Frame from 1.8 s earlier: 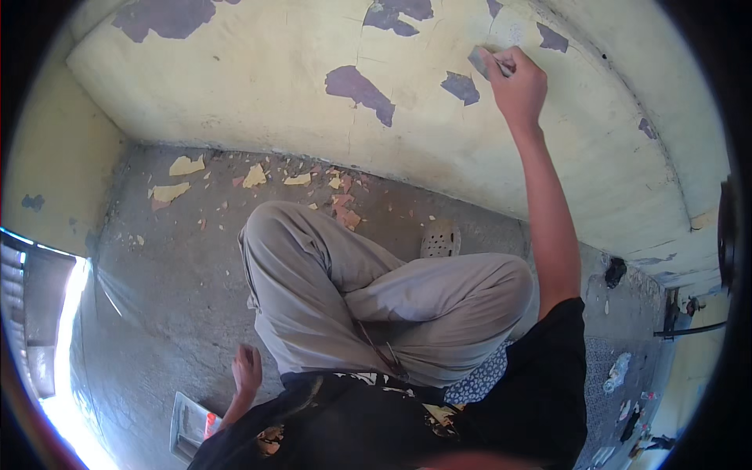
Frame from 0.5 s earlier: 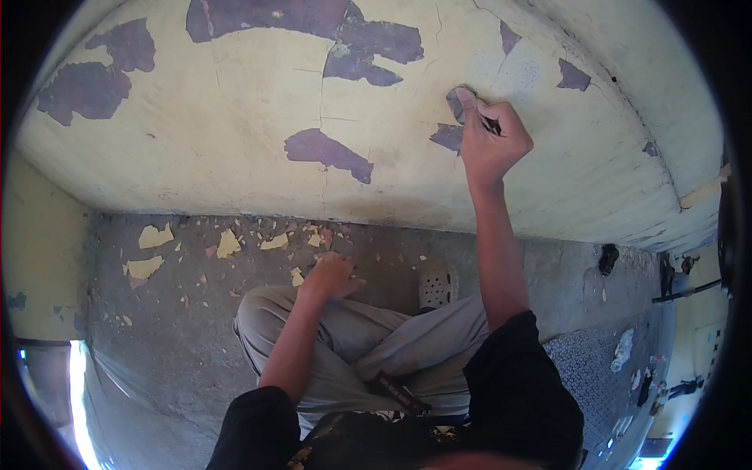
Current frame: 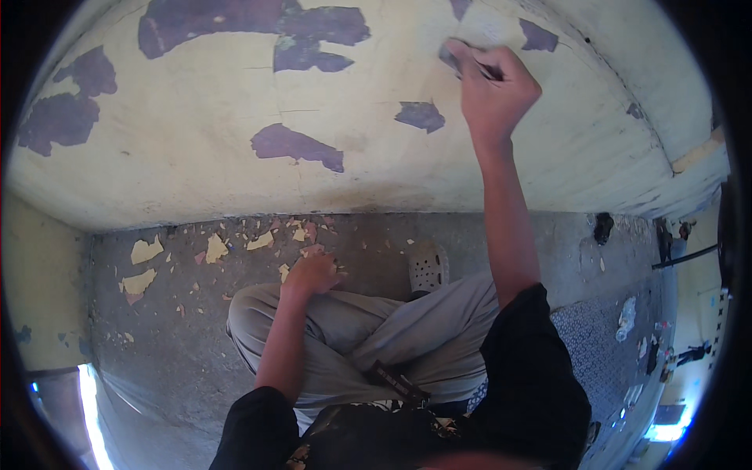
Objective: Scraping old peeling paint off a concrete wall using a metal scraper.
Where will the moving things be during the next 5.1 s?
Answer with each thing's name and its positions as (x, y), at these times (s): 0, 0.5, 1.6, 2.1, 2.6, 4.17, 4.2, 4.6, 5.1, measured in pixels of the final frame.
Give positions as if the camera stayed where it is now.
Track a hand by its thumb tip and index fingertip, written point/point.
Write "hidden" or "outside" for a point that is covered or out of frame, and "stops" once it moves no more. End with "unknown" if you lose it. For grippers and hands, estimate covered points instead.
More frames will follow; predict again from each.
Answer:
folded gray sandpaper: (454, 56) (484, 77) (496, 39) (489, 56) (498, 87) (411, 178) (405, 181) (384, 164) (434, 71)
left hand: (345, 277)/(335, 261) (338, 279)/(328, 265) (334, 276)/(320, 259) (336, 277)/(323, 263) (326, 278)/(310, 265) (389, 233)/(382, 219) (404, 222)/(397, 209) (391, 152)/(392, 158) (441, 68)/(421, 80)
right hand: (453, 45)/(475, 65) (486, 65)/(503, 87) (493, 33)/(517, 58) (483, 48)/(512, 76) (493, 71)/(514, 96) (421, 169)/(423, 178) (414, 174)/(417, 183) (417, 169)/(413, 176) (396, 269)/(401, 249)

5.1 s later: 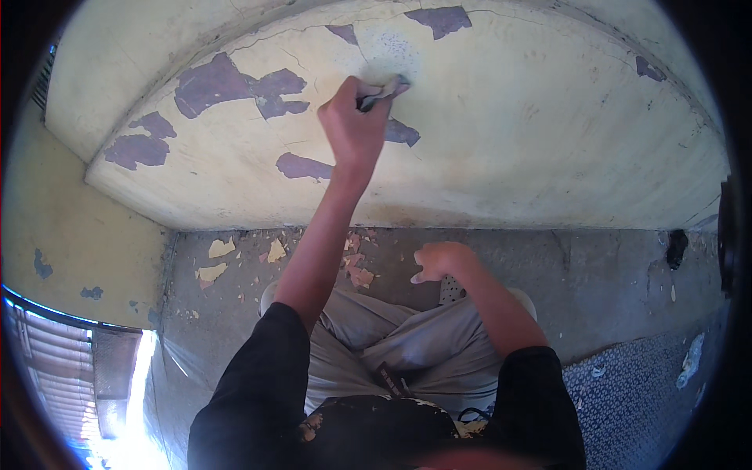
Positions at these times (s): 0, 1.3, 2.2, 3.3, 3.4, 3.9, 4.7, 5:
folded gray sandpaper: (384, 90) (417, 63) (406, 80) (383, 27) (391, 61) (378, 21) (422, 65) (409, 61)
left hand: (392, 86)/(373, 102) (404, 65)/(394, 78) (410, 76)/(397, 102) (386, 21)/(372, 57) (397, 48)/(382, 83) (386, 18)/(375, 56) (417, 35)/(407, 74) (403, 36)/(398, 76)

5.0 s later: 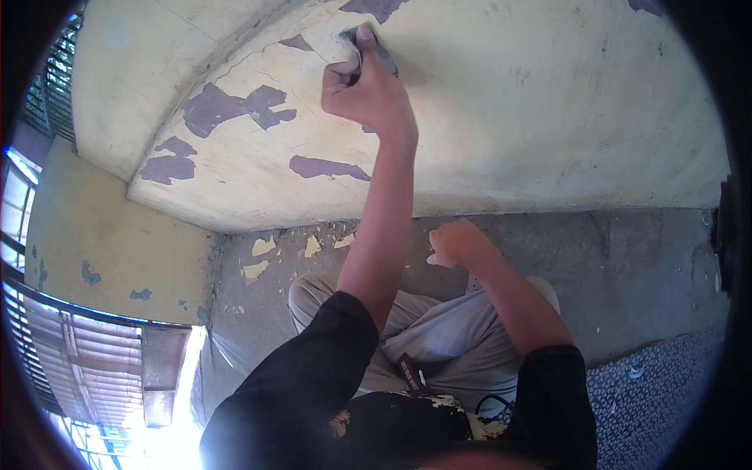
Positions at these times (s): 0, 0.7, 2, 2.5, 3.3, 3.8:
folded gray sandpaper: (369, 51) (350, 46) (370, 61) (366, 68) (371, 44) (380, 48)
left hand: (355, 28)/(363, 67) (358, 24)/(352, 62) (349, 40)/(383, 71) (361, 50)/(383, 63) (368, 29)/(367, 44) (370, 34)/(376, 45)

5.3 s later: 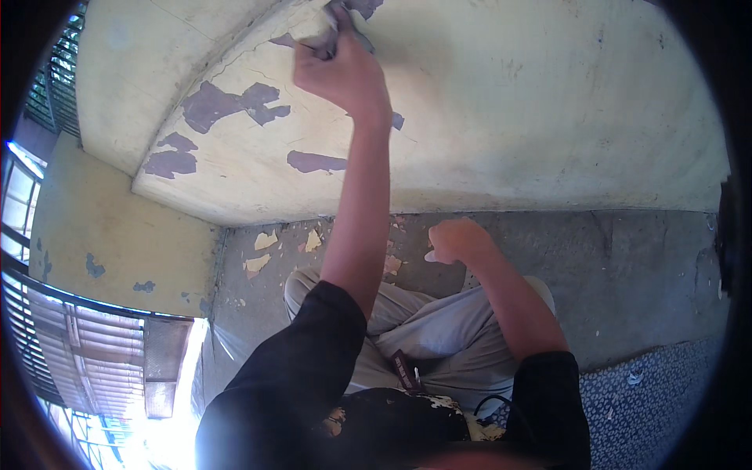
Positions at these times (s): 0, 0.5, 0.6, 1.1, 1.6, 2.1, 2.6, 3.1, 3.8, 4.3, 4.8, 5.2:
folded gray sandpaper: (344, 28) (356, 36) (341, 30) (362, 38) (369, 54) (342, 26) (376, 58) (368, 42) (382, 13) (394, 5) (390, 10) (380, 15)
left hand: (345, 18)/(348, 35) (357, 17)/(365, 32) (339, 13)/(344, 24) (357, 20)/(361, 51) (361, 29)/(362, 57) (342, 10)/(348, 30) (377, 39)/(379, 59) (380, 37)/(369, 54) (374, 20)/(368, 17) (378, 8)/(370, 12) (380, 14)/(375, 16) (368, 18)/(363, 26)

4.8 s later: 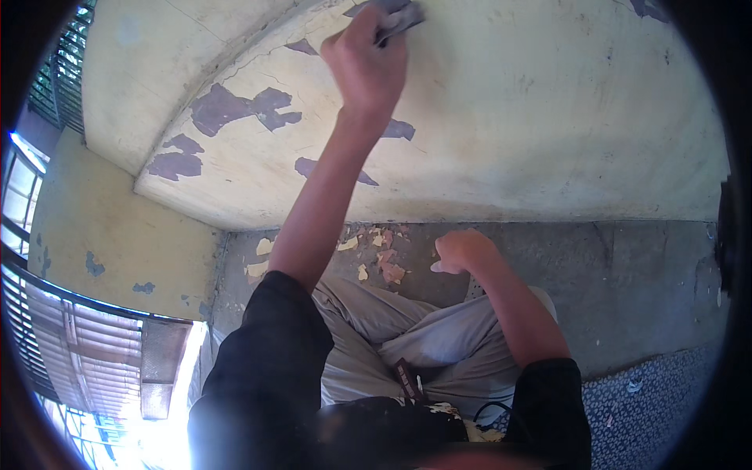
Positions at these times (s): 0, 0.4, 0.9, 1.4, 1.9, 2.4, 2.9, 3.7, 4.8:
folded gray sandpaper: (401, 20) (391, 24) (394, 17) (396, 21) (378, 37) (386, 22) (374, 44) (385, 31) (371, 58)
left hand: (390, 24)/(386, 25) (379, 27)/(374, 35) (402, 11)/(393, 20) (395, 21)/(390, 33) (378, 37)/(371, 51) (386, 18)/(381, 36) (368, 46)/(362, 59) (391, 32)/(386, 40) (372, 49)/(368, 75)

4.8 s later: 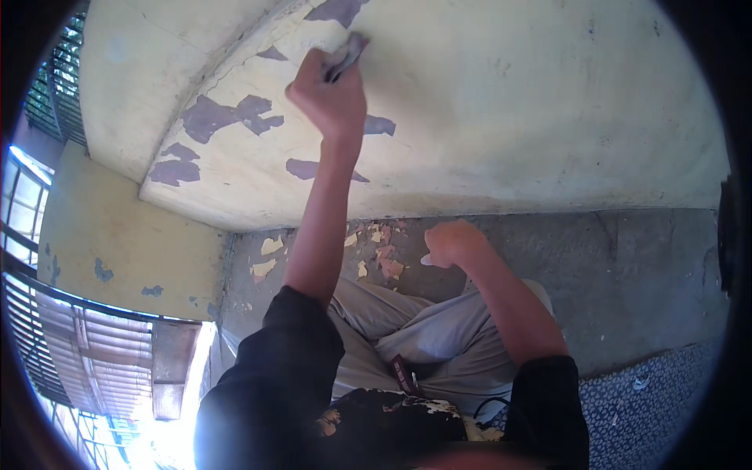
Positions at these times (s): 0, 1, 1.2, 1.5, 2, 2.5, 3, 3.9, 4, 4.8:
folded gray sandpaper: (345, 56) (362, 28) (347, 43) (342, 54) (344, 56) (355, 42) (369, 25) (349, 59) (376, 25) (340, 67)
left hand: (347, 47)/(343, 74) (361, 24)/(350, 42) (358, 34)/(341, 52) (347, 46)/(343, 60) (356, 40)/(346, 62) (364, 33)/(349, 52) (373, 14)/(356, 33) (367, 39)/(343, 73) (375, 24)/(353, 48) (354, 55)/(343, 77)

